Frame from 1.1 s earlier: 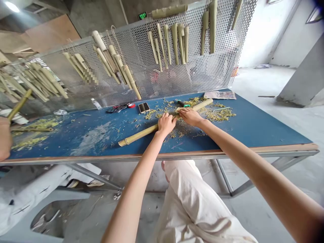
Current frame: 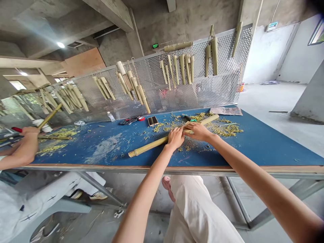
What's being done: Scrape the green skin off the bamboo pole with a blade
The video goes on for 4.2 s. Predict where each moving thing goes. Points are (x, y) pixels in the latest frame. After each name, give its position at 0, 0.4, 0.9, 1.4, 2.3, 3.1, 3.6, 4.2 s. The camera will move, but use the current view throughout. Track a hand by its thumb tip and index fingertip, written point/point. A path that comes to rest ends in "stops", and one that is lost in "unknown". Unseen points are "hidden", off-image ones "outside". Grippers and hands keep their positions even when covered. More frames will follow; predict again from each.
left hand: (183, 133)/(184, 127) (184, 133)/(184, 127) (183, 133)/(185, 127) (184, 132)/(182, 133) stops
right hand: (184, 132)/(183, 129) (189, 129)/(190, 123) (185, 132)/(184, 125) (189, 128)/(189, 124) (193, 124)/(193, 125) (190, 126)/(191, 128) stops

